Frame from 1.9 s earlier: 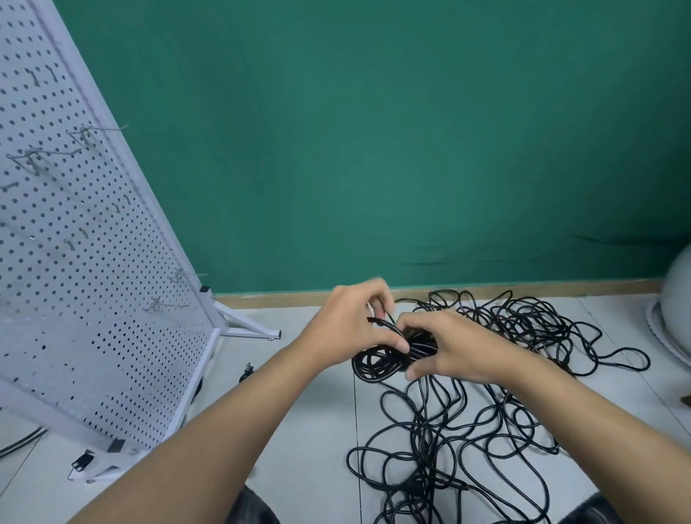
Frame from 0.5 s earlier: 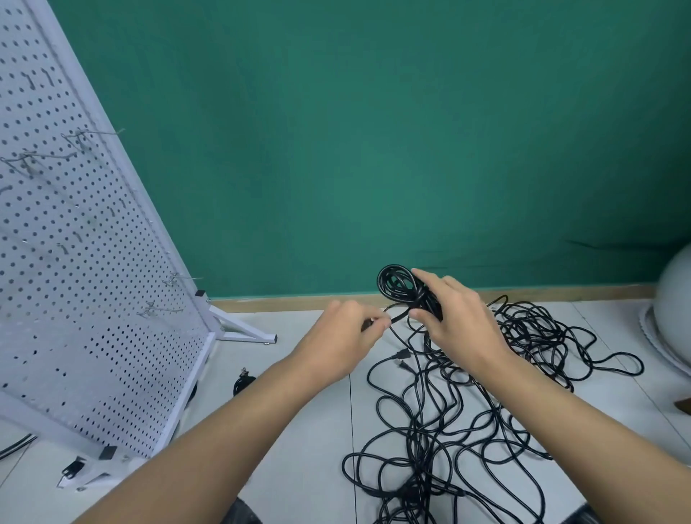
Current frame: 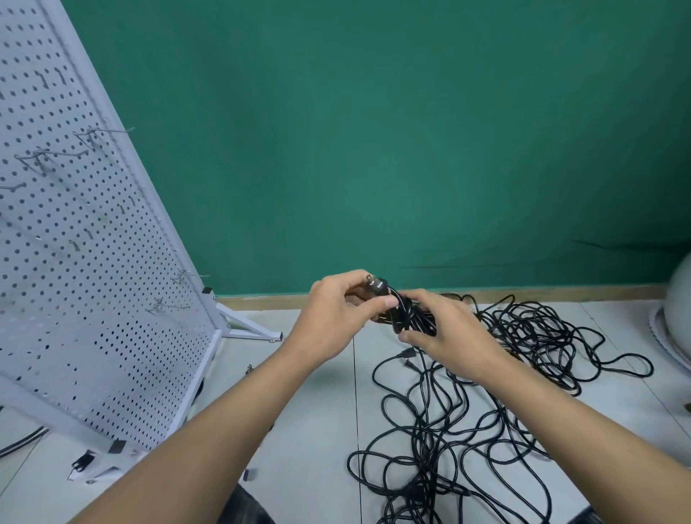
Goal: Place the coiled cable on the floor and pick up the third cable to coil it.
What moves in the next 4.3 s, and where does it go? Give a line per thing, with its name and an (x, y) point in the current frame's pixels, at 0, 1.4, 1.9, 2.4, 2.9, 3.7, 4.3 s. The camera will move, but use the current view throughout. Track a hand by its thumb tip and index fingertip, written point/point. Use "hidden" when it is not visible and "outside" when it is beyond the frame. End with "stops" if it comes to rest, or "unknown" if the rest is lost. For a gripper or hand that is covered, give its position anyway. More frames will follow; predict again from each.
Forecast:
bundled black power cable: (404, 311) (414, 330) (412, 329) (411, 336) (386, 334) (371, 343) (373, 344)
left hand: (392, 300)/(384, 300) (399, 292)/(408, 265) (404, 301)/(405, 285) (397, 304)/(400, 308) (379, 298)/(387, 308) (369, 301)/(372, 311) (387, 308)/(381, 328)
right hand: (400, 333)/(398, 295) (408, 295)/(412, 298) (414, 299)/(421, 301) (405, 309)/(405, 304) (399, 320)/(404, 305) (381, 326)/(384, 314) (383, 334)/(390, 320)

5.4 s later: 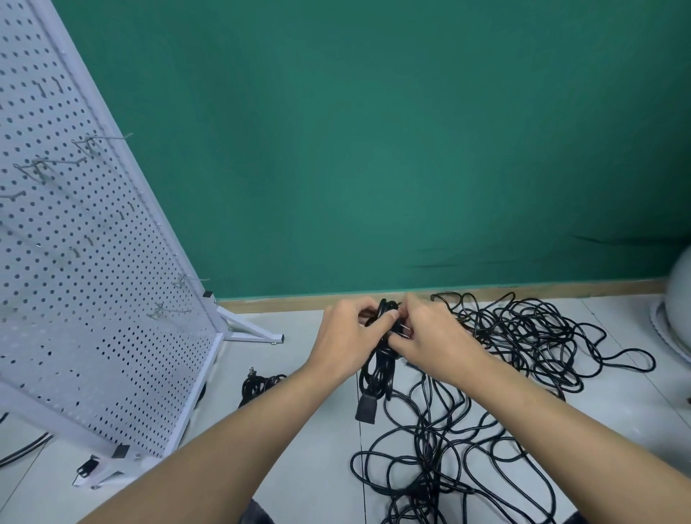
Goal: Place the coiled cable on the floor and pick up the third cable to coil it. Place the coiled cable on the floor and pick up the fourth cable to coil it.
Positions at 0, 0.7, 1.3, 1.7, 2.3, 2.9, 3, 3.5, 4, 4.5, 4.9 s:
bundled black power cable: (380, 348) (382, 337) (344, 318) (340, 306) (290, 333) (309, 391) (308, 395) (294, 405) (299, 401) stops
left hand: (394, 310)/(394, 321) (381, 301)/(383, 309) (319, 285)/(331, 296) (303, 277)/(315, 280) (258, 314)/(268, 315) (270, 398)/(274, 403) (273, 404)/(278, 412) (272, 412)/(277, 419) (295, 414)/(304, 415) (347, 457)/(353, 461) outside/(392, 504)
right hand: (389, 329)/(400, 321) (388, 316)/(388, 312) (362, 332)/(369, 337) (368, 319)/(358, 307) (280, 362)/(295, 345) (296, 399)/(311, 399) (295, 403)/(309, 403) (286, 415)/(301, 405) (325, 436)/(331, 404) (385, 474)/(383, 452) (424, 503)/(413, 485)

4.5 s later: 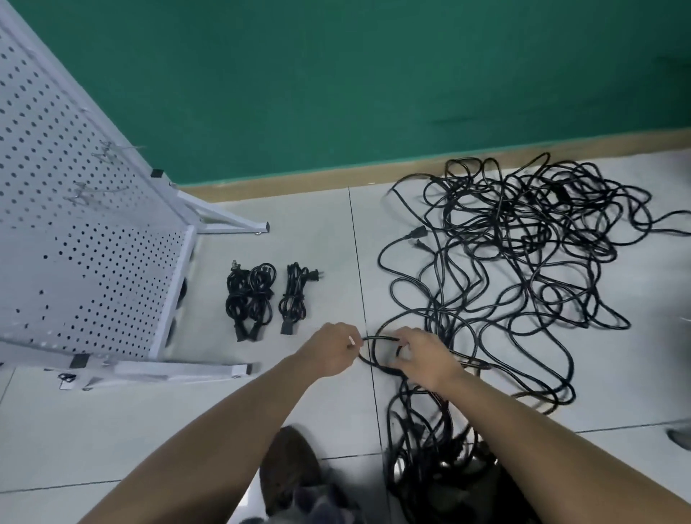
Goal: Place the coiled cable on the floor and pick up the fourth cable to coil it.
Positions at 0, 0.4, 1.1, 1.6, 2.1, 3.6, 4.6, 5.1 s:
loose black power cable: hidden (408, 471) (408, 471) (397, 477) (388, 462) (600, 107) (532, 41) (554, 1)
left hand: (353, 346)/(359, 348) (411, 404)/(404, 384) (371, 362)/(385, 356) (362, 377)/(368, 373) (383, 442)/(388, 441) (490, 89)/(521, 65) (477, 82)/(482, 36) (460, 23)/(464, 39)
right hand: (396, 358)/(393, 337) (439, 382)/(427, 367) (450, 386)/(450, 357) (389, 477)/(390, 435) (390, 436)/(396, 428) (526, 179)/(542, 98) (501, 68)/(509, 47) (558, 19)/(535, 71)

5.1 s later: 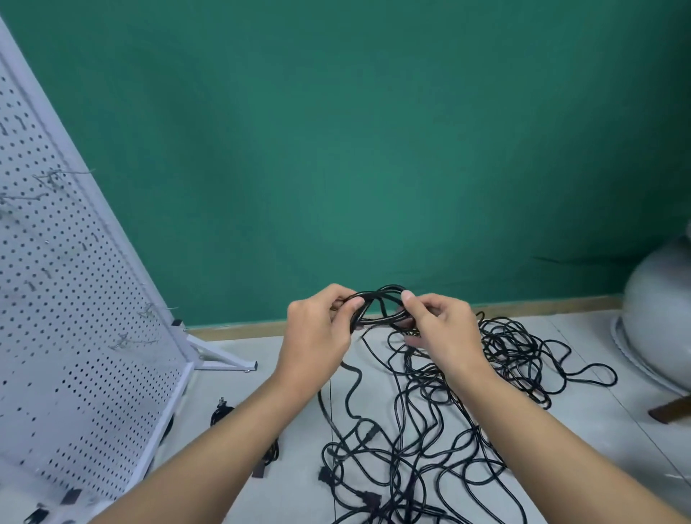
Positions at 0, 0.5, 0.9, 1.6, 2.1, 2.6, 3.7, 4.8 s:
loose black power cable: (379, 308) (375, 323) (351, 321) (368, 325) (358, 322) (334, 304) (358, 335) (356, 335)
left hand: (355, 297)/(359, 302) (368, 322)/(373, 303) (327, 300)/(332, 302) (352, 346)/(350, 367) (341, 310)/(351, 334) (314, 284)/(331, 283) (362, 331)/(369, 340) (369, 344)/(370, 359)
right hand: (406, 290)/(401, 310) (400, 303)/(401, 321) (391, 303)/(383, 317) (404, 298)/(404, 309) (412, 325)/(420, 293) (351, 396)/(348, 384) (389, 374)/(376, 341) (373, 330)/(370, 339)

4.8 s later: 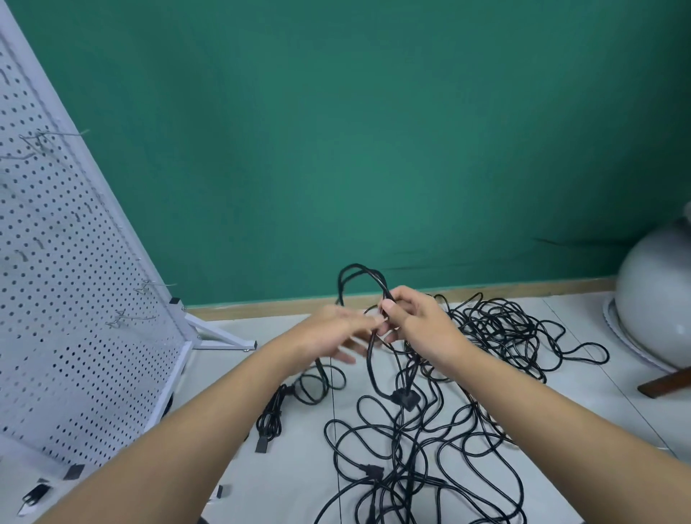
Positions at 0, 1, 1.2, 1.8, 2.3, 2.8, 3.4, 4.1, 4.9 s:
loose black power cable: (369, 308) (366, 326) (361, 325) (387, 297) (382, 286) (381, 303) (407, 297) (433, 285) (409, 321)
left hand: (384, 317)/(383, 332) (357, 299)/(360, 303) (343, 300)/(350, 298) (365, 287)/(369, 292) (352, 260)/(363, 271) (351, 281)/(365, 257) (379, 289)/(393, 293) (388, 366)/(393, 357) (392, 319)/(391, 291)
right hand: (386, 304)/(381, 313) (381, 333)/(363, 338) (406, 353)/(390, 358) (423, 290)/(405, 291) (370, 301)/(370, 276) (370, 310)/(379, 327) (398, 294)/(406, 318) (422, 271)/(421, 293) (407, 314)/(401, 332)

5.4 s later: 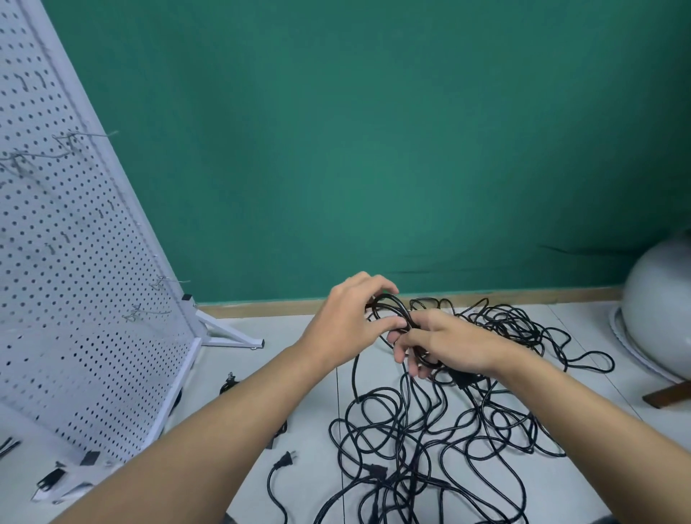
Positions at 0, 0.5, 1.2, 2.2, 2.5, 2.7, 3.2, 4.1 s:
loose black power cable: (406, 326) (404, 329) (405, 311) (420, 295) (445, 288) (429, 305) (410, 324) (416, 309)
left hand: (404, 319)/(396, 296) (374, 308)/(391, 303) (360, 308)/(362, 311) (391, 364)/(394, 361) (381, 346)/(376, 354) (385, 319)/(386, 323) (395, 310)/(375, 301) (375, 333)/(383, 321)
right hand: (399, 337)/(393, 342) (396, 347)/(388, 351) (405, 313)/(413, 334) (410, 285)/(405, 300) (435, 272)/(440, 296) (417, 293)/(428, 313) (394, 320)/(388, 338) (410, 297)/(411, 317)

